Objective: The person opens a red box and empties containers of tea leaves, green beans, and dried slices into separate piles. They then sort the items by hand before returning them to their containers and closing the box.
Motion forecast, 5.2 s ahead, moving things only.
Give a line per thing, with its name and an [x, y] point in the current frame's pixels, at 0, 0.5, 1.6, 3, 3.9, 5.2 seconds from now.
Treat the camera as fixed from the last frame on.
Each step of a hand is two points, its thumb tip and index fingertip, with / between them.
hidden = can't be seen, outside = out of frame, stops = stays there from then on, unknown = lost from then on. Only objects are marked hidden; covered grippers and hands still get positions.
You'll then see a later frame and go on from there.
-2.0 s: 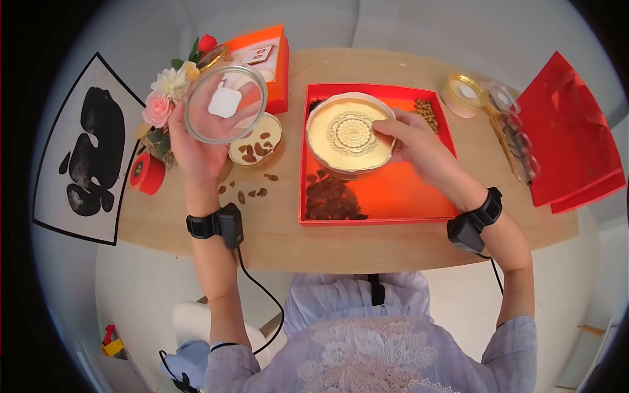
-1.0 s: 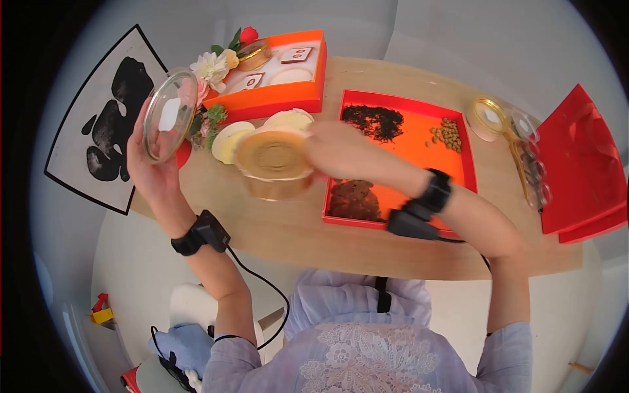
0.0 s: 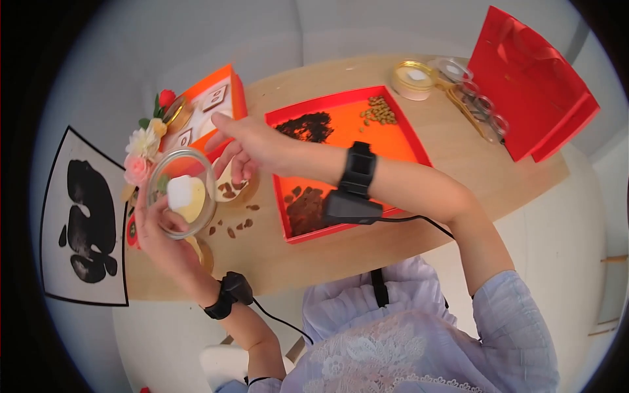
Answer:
gold container with patterned bottom: [200, 255] [200, 255] [184, 262] stops
clear round lid with white label: [181, 193] [405, 61] [440, 62] [448, 67] stops
gold container with cream liner: [232, 184] [232, 184] [232, 184] [223, 186] [221, 165] [282, 171]
portion of dark brown dried slices: [230, 189] [230, 189] [230, 189] [229, 190] [225, 170] hidden
left hand: [152, 204]/[153, 185] [219, 182]/[217, 168] [206, 254]/[197, 249] [227, 206]/[203, 175] [215, 200]/[208, 194] [208, 178]/[208, 175]
right hand: [215, 126]/[211, 153] [424, 62]/[423, 57] [459, 52]/[463, 50] [236, 176]/[217, 175] [231, 151]/[238, 150] [319, 173]/[292, 154]

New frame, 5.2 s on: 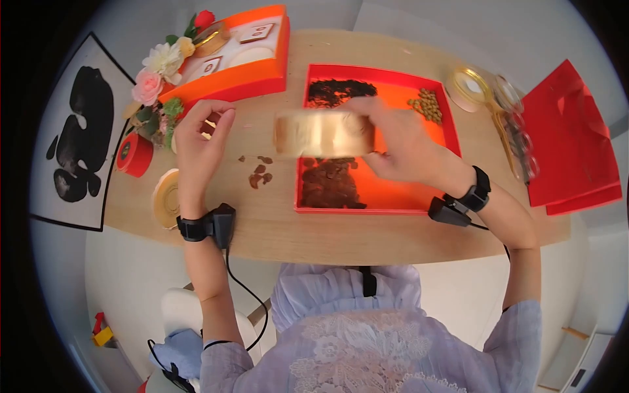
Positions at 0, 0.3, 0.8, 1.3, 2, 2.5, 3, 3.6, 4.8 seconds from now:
gold container with cream liner: [323, 134] [285, 76] [243, 109] [245, 111] stops
handful of dark brown dried slices: [259, 173] [259, 173] [259, 173] [251, 175] [246, 169] [243, 168] [300, 163] hidden hidden
left hand: [228, 114]/[229, 110] [230, 132]/[233, 125] [242, 172]/[244, 156] [257, 184]/[267, 155] [252, 178]/[254, 163] [251, 177]/[251, 169] [302, 172]/[297, 164] [254, 172]/[261, 159] [215, 43]/[225, 16]
right hand: [361, 149]/[341, 118] [311, 69]/[318, 54] [253, 94]/[252, 97] [260, 102]/[271, 101] [266, 172]/[260, 168] [265, 172]/[262, 168] [315, 166]/[316, 156] [374, 167]/[367, 158] [441, 106]/[436, 112]

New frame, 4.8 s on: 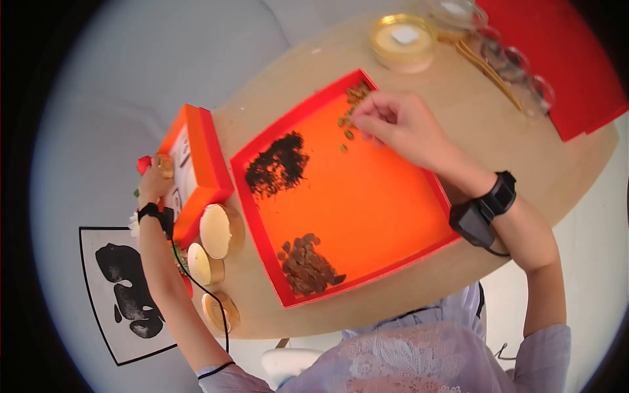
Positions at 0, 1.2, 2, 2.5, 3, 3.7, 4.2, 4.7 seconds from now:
gold container with white liner: [166, 167] [350, 220] [345, 200] [349, 176] [347, 167] [346, 167] [350, 182] [360, 185]
clear gold-rimmed lid with label: [162, 165] [338, 198] [330, 189] [297, 152] [241, 195] [218, 185] [428, 1] [446, 9]
bunch of round tan slices: hidden [385, 201] [350, 213] [364, 181] [359, 173] [357, 168] [369, 182] [383, 191]
left hand: [167, 175]/[156, 150] [323, 240]/[389, 243] [352, 247]/[329, 114] [343, 217]/[293, 83] [215, 197]/[247, 145] [190, 171]/[202, 152] outside outside
right hand: [358, 119]/[360, 127] [391, 90]/[325, 118] [369, 194]/[315, 141] [381, 137]/[327, 123] [383, 147]/[334, 121] [378, 149]/[330, 121] [368, 172]/[323, 139] [365, 175]/[319, 139]

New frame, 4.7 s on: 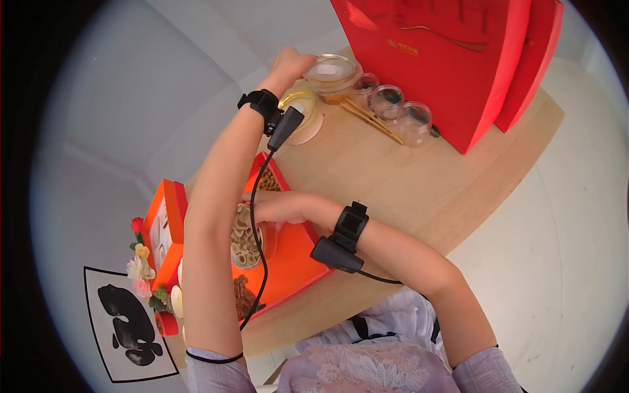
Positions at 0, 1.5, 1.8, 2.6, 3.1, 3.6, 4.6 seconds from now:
gold container with white liner: [252, 236] [237, 234] [242, 239] [228, 239] [211, 253] [231, 255] [305, 214]
bunch of round tan slices: [246, 238] [284, 243] [296, 255] stops
left hand: [314, 56]/[302, 61] [229, 248]/[218, 234] [235, 257]/[219, 240] [208, 247]/[205, 234] [193, 257]/[199, 247] [197, 275]/[202, 260] [210, 267]/[201, 245]
right hand: [248, 229]/[229, 208] [242, 189]/[238, 191] [245, 187]/[245, 201] [240, 184]/[243, 198] [239, 192]/[248, 201] [224, 223]/[225, 203] [275, 212]/[269, 197]

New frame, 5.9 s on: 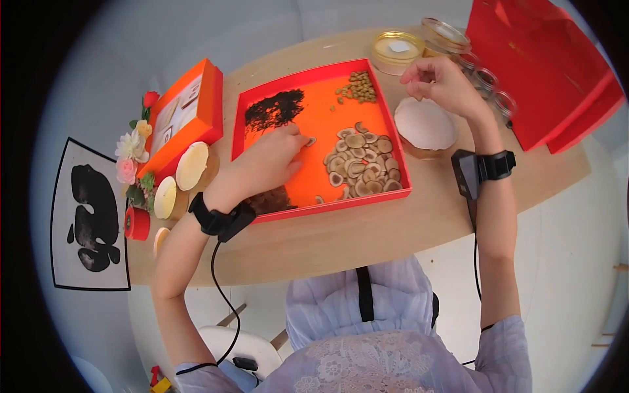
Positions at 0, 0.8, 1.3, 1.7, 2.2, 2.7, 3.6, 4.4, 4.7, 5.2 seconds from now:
round tan slice: hidden hidden hidden hidden hidden [312, 149] [406, 103] [384, 111] stops
left hand: [293, 159]/[307, 138] [238, 148]/[236, 130] [238, 154]/[243, 129] [237, 154]/[240, 135] stops
right hand: [412, 86]/[407, 83] [351, 158]/[338, 133] [356, 116]/[353, 114] [424, 100]/[428, 98] [346, 147]/[337, 122] [344, 154]/[339, 148] [427, 97]/[432, 100] [411, 96]/[415, 90] [345, 145]/[339, 117] [345, 178]/[330, 163]

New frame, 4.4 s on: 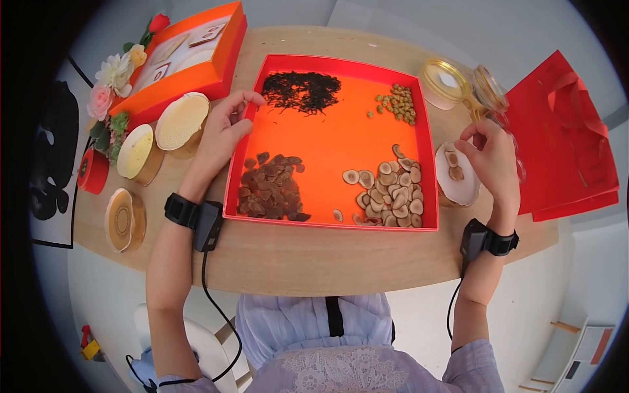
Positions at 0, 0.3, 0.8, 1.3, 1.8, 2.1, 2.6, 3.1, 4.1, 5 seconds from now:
round tan slice: hidden hidden hidden hidden hidden hidden [400, 179] [465, 160] [452, 165] [452, 165]
right hand: [459, 143]/[463, 138] [398, 173]/[402, 141] [375, 202]/[364, 180] [381, 208]/[372, 188] [398, 207]/[388, 182] [396, 198]/[390, 182] [405, 182]/[402, 177] [469, 153]/[467, 151] [387, 218]/[377, 180] [392, 202]/[386, 191]

